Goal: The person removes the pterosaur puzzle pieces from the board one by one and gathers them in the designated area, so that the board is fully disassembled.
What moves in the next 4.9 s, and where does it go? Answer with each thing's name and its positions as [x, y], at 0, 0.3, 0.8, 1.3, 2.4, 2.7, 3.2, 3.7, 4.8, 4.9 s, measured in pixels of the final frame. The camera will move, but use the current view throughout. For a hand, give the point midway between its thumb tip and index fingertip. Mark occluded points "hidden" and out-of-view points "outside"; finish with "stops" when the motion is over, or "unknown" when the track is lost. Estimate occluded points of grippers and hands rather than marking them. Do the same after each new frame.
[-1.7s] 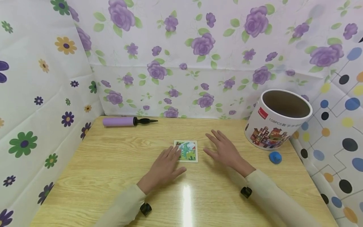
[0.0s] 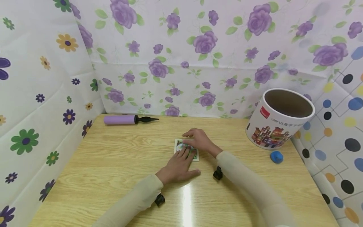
puzzle corner piece with dark foliage: [179, 143] [179, 143] [179, 142] [180, 142] [180, 141] [180, 142] [188, 139] [201, 140] [204, 142] [204, 142]
right hand: [180, 138] [177, 140] [176, 142] [176, 142] [176, 141] [177, 139] [186, 134] [198, 135] [202, 138] [201, 137]

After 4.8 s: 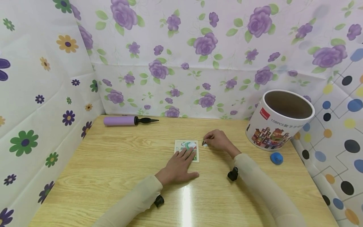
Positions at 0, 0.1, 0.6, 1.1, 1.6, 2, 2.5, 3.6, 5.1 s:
right hand: [202, 139] [201, 138] [195, 136] [185, 138] [180, 141] [180, 143] [181, 142] [182, 141] [188, 137]

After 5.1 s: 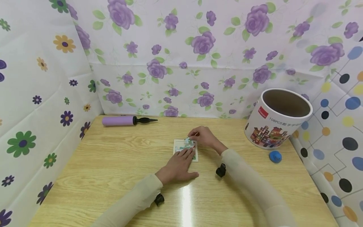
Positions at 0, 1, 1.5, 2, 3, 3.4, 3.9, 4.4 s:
teal and white puzzle edge piece: [189, 141] [212, 142] [214, 143] [214, 143] hidden hidden hidden hidden
right hand: [186, 137] [209, 137] [210, 139] [211, 139] [197, 139] [190, 140] [188, 142] [187, 144]

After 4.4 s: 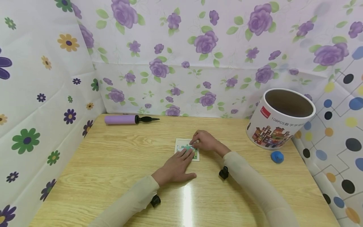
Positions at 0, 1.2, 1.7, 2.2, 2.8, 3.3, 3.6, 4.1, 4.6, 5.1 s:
pale sky puzzle corner piece: [193, 144] [200, 141] [216, 139] [226, 141] stops
right hand: [189, 144] [197, 139] [213, 135] [223, 136] [223, 139] [223, 139] [223, 136] [211, 136] [199, 138] [188, 140]

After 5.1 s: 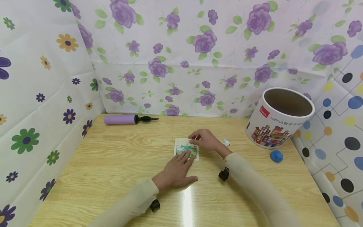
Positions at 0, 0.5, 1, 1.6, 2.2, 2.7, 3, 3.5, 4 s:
light blue puzzle edge piece: [179, 149] [179, 149] [179, 149] [179, 149] [180, 149] [181, 145] [187, 142] [198, 143] [204, 148]
right hand: [187, 139] [180, 143] [179, 146] [179, 146] [179, 145] [180, 142] [186, 139] [198, 140] [203, 145]

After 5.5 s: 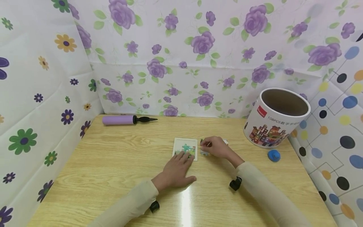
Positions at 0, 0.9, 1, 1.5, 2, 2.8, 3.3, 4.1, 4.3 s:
teal pterosaur body puzzle piece: [185, 148] [185, 148] [185, 148] [185, 150] [185, 150] [189, 145] [203, 146] [215, 151] [215, 152]
right hand: [198, 146] [184, 143] [183, 143] [182, 145] [182, 145] [188, 139] [201, 140] [213, 145] [212, 146]

